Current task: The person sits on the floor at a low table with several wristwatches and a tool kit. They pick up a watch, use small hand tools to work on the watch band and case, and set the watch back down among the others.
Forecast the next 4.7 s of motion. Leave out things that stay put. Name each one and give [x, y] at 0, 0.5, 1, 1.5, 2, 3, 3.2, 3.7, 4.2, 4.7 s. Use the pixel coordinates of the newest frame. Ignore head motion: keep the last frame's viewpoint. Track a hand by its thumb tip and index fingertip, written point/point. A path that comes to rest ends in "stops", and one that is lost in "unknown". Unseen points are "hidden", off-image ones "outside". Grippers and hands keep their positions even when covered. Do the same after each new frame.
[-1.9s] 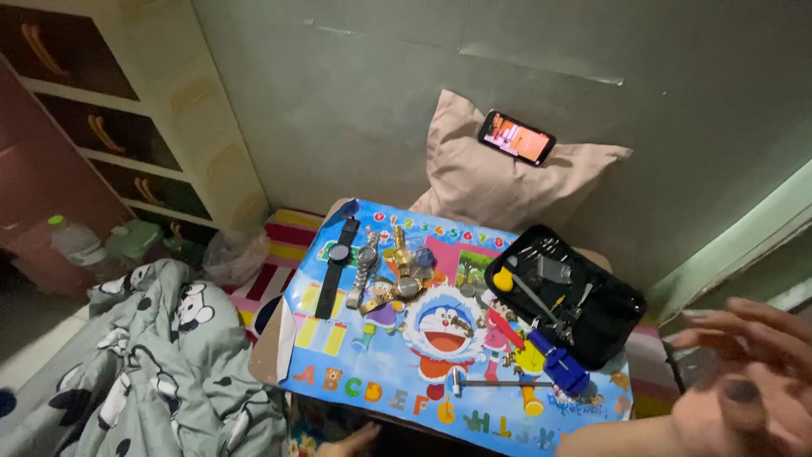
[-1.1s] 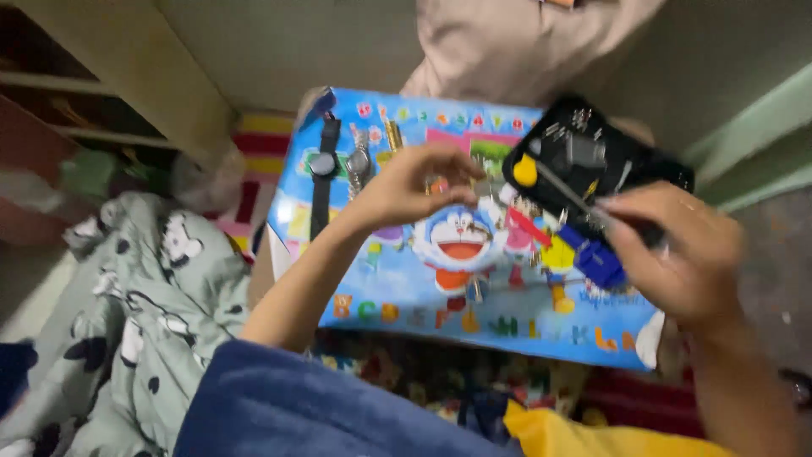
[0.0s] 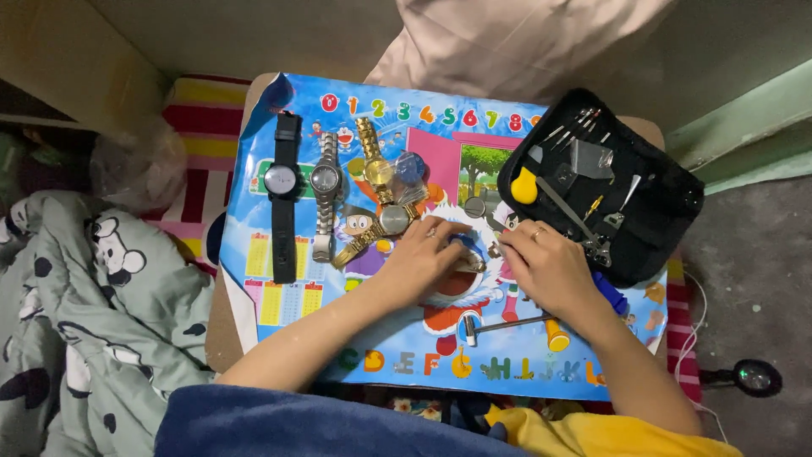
small metal watch band piece: [467, 248] [466, 262] [461, 251] [463, 252] [473, 257] [469, 257] [467, 256] [467, 258] [463, 264] [465, 264]
left hand: [463, 258]/[466, 252] [442, 223]/[443, 216] [456, 252]/[459, 246] [457, 255]/[464, 249] stops
right hand: [505, 248]/[501, 244] [485, 265]/[485, 258] [497, 237]/[497, 237] [514, 264]/[518, 257] [505, 261]/[511, 261] [482, 268]/[480, 266] [482, 270]/[479, 270] [481, 273]/[477, 268] [485, 280]/[477, 273] [485, 279]/[477, 277]

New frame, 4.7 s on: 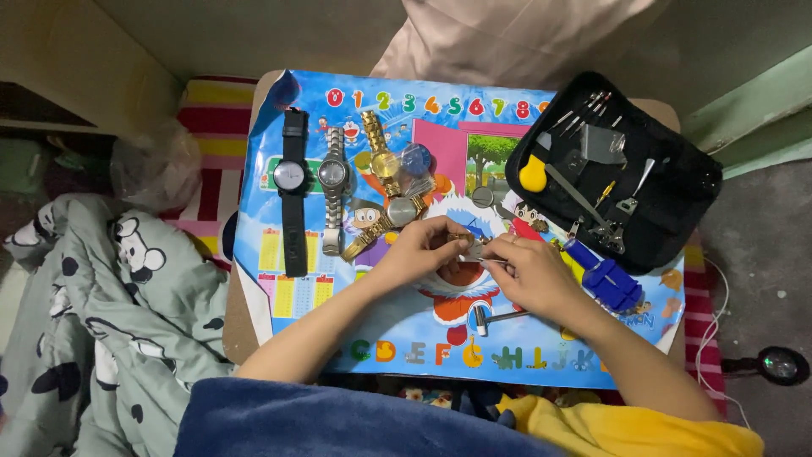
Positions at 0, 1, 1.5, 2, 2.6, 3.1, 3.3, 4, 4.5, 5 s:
small metal watch band piece: [473, 251] [475, 252] [476, 244] [479, 244] [480, 245] [478, 246] [478, 243] [478, 236] [471, 247] [472, 248]
right hand: [493, 266]/[485, 263] [495, 267]/[487, 263] [505, 238]/[498, 230] [493, 239]/[484, 237] [493, 239]/[484, 238] [492, 242]/[481, 239] [496, 245]/[483, 241] [492, 238]/[488, 229] [481, 250]/[471, 243] [484, 252]/[476, 239]

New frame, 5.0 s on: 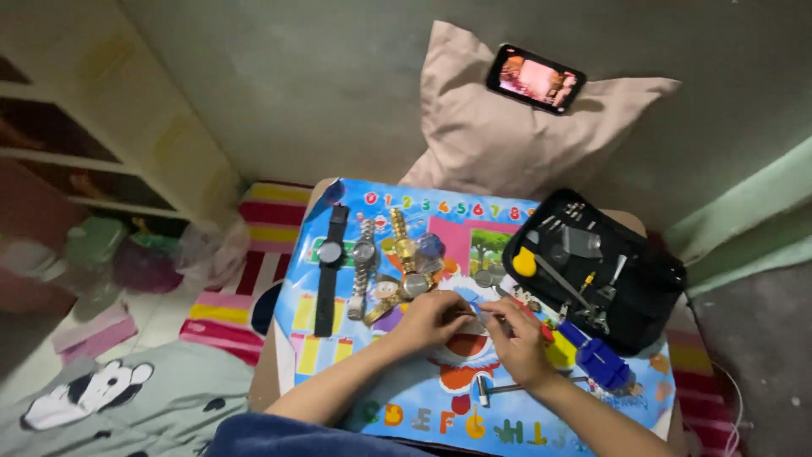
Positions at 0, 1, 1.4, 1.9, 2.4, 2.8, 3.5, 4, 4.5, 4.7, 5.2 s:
small metal watch band piece: [476, 316] [478, 313] [478, 317] [479, 320] [475, 318] [475, 320] [475, 319] [474, 320] [473, 321] [474, 321] [467, 303]
left hand: [464, 320]/[467, 313] [467, 322]/[470, 311] [466, 320]/[470, 311] [467, 324]/[471, 314] [465, 321]/[472, 311] [465, 322]/[469, 314] [465, 324]/[468, 316] [464, 328]/[468, 319] [465, 327]/[469, 321] [465, 326]/[470, 320] [462, 303]/[466, 294]
right hand: [485, 319]/[479, 308] [488, 319]/[481, 311] [485, 322]/[480, 311] [486, 322]/[479, 312] [483, 323]/[477, 314] [486, 317]/[475, 314] [486, 316]/[475, 312] [485, 314]/[474, 312] [479, 317]/[471, 316] [482, 315]/[473, 316] [488, 318]/[477, 332]

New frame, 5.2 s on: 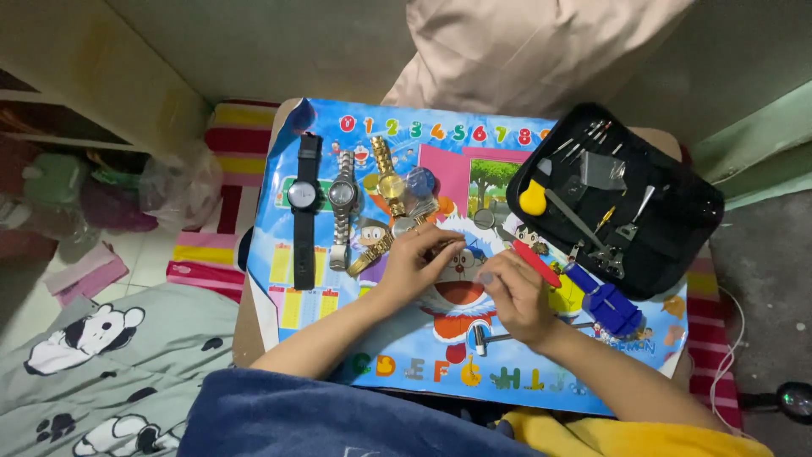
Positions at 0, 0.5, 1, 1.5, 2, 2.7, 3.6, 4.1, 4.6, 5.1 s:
small metal watch band piece: [464, 249] [464, 252] [469, 253] [479, 267] [477, 268] [473, 269] [469, 273] hidden hidden hidden
left hand: [459, 249]/[464, 240] [461, 247]/[463, 240] [463, 254]/[464, 247] [465, 270]/[469, 264] [467, 270]/[472, 264] [468, 271]/[470, 266] [466, 273]/[470, 268] [466, 274]/[475, 269] [467, 276]/[474, 275] [465, 282]/[469, 275]
right hand: [488, 271]/[475, 283] [474, 272]/[475, 269] [484, 268]/[478, 264] [494, 274]/[484, 269] [492, 273]/[481, 267] [480, 275]/[474, 271] [471, 279]/[469, 275] [466, 284]/[465, 280] [468, 284]/[471, 280] [471, 282]/[473, 282]

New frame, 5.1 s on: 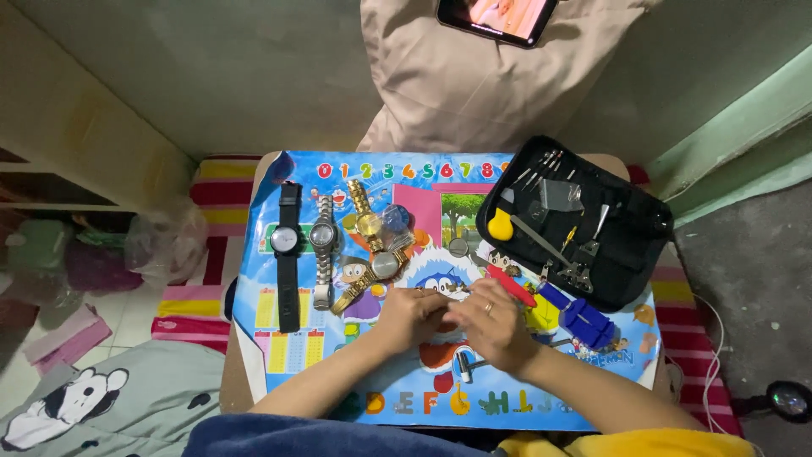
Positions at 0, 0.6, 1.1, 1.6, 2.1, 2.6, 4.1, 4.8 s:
small metal watch band piece: hidden hidden [451, 302] [464, 298] [451, 290] [451, 298] [449, 282] [446, 288]
left hand: [446, 315]/[449, 307] [447, 306]/[450, 306] [447, 308]/[451, 306] [455, 311]/[455, 303] [456, 295]/[454, 287] [457, 306]/[455, 297] [445, 286]/[446, 276] [429, 292]/[440, 284]
right hand: [449, 313]/[450, 313] [450, 308]/[448, 307] [449, 305]/[447, 294] [480, 312]/[464, 303] [466, 294]/[453, 286] [454, 303]/[446, 294] [462, 276]/[464, 278] [475, 275]/[473, 276]

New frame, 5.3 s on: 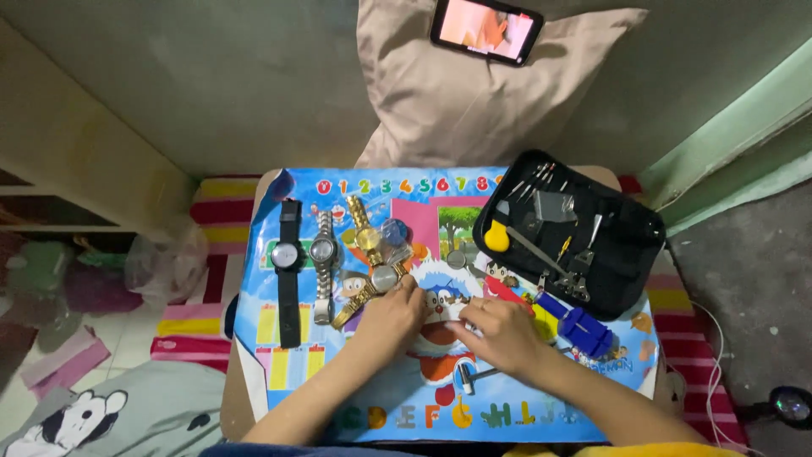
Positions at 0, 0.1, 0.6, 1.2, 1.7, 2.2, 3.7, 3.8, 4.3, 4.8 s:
left hand: [424, 307]/[416, 297] [422, 306]/[421, 296] [425, 310]/[431, 285] [431, 307]/[437, 287] [440, 317]/[445, 304] [442, 317]/[445, 311] [444, 316]/[450, 313] [442, 314]/[449, 313] [440, 321]/[451, 310] [440, 326]/[453, 314]
right hand: [453, 324]/[460, 321] [457, 333]/[458, 319] [463, 313]/[458, 309] [458, 327]/[444, 308] [455, 323]/[443, 307] [463, 314]/[448, 304] [455, 311]/[447, 312] [450, 316]/[445, 317] [446, 324]/[445, 322] [449, 323]/[453, 328]

